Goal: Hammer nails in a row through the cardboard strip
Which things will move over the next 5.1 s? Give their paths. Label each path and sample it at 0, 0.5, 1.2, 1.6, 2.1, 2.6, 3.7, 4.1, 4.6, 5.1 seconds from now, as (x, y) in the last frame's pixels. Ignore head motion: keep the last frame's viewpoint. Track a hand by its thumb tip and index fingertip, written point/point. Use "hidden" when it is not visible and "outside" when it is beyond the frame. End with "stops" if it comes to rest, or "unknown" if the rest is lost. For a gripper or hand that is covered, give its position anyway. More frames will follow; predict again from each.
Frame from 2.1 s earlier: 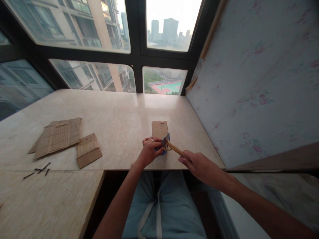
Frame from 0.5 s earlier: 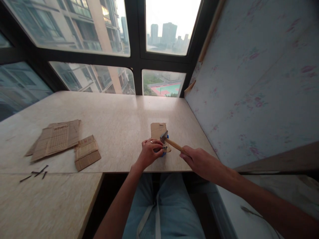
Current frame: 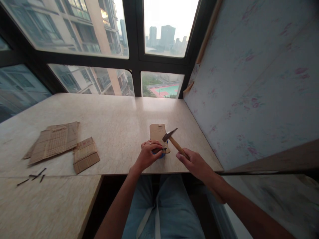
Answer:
wooden-handled hammer: (179, 149) (175, 148) (177, 151) (186, 163) hidden hidden (188, 174) (185, 173) (185, 171) (179, 160)
dark metal nail: (42, 178) (42, 178) (42, 178) (42, 178) (46, 176) (50, 174) (160, 148) stops
left hand: (162, 151)/(164, 150) (163, 150)/(164, 150) (152, 150)/(157, 145) (97, 170)/(98, 164) (39, 185)/(38, 181) (53, 170)/(56, 169) (158, 148)/(160, 148) stops
right hand: (178, 155)/(180, 160) (168, 149)/(167, 146) (169, 151)/(168, 149) (177, 165)/(177, 161) unknown

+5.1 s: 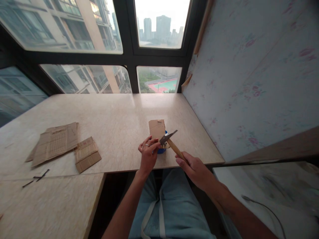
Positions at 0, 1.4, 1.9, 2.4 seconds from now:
wooden-handled hammer: (179, 154) (175, 150) (174, 149) (177, 148)

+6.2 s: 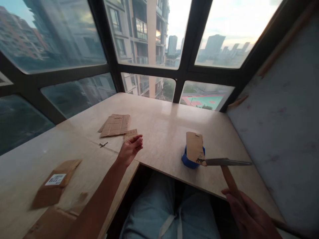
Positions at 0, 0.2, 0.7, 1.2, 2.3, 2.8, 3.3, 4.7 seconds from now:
wooden-handled hammer: (234, 190) (240, 195) (237, 196) (229, 185) (216, 173) (214, 172) (225, 173) (216, 169)
dark metal nail: (141, 139) (169, 147) (195, 154) (198, 157) stops
left hand: (142, 140)/(141, 137) (170, 145)/(168, 144) (195, 153)/(194, 153) (195, 156)/(197, 156) (193, 157)/(195, 157) stops
right hand: (229, 195)/(222, 193) (233, 197)/(226, 195) (231, 196)/(224, 195) (220, 175)/(218, 179) (210, 163)/(210, 166) (208, 162)/(208, 165) (219, 164)/(218, 172) (217, 178)/(218, 182)

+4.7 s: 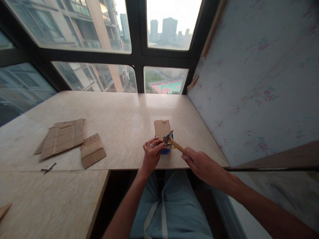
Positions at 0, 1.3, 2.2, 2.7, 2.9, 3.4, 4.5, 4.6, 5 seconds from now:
left hand: (163, 147)/(166, 145) (163, 147)/(166, 145) (163, 146)/(165, 145) (162, 146)/(164, 144) (162, 147)/(164, 145) (162, 148)/(163, 143) (169, 147)/(170, 138) stops
right hand: (183, 157)/(185, 160) (183, 157)/(184, 160) (182, 148)/(183, 152) (175, 143)/(175, 148) (175, 143)/(176, 148) (176, 145)/(177, 149) (172, 142)/(173, 146) stops

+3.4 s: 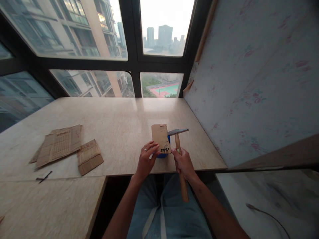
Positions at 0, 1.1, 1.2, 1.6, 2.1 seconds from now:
wooden-handled hammer: (179, 155) (176, 147) (176, 147) (176, 147) (184, 147)
left hand: (159, 152)/(160, 146) (166, 150)/(167, 142) stops
right hand: (173, 148)/(174, 152) (169, 146)/(170, 149) (169, 146)/(170, 149) (168, 146)/(170, 149) (177, 145)/(181, 152)

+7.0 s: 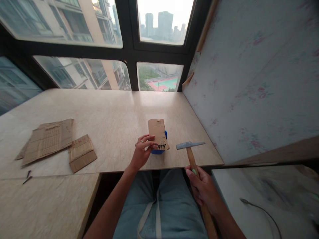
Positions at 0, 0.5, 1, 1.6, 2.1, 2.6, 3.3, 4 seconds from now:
wooden-handled hammer: (195, 170) (193, 169) (189, 164) (175, 151) (173, 152) stops
right hand: (187, 170)/(186, 172) (185, 168)/(184, 170) (180, 163)/(179, 165) (174, 156)/(179, 163) (173, 159)/(178, 165) (173, 157)/(176, 163) stops

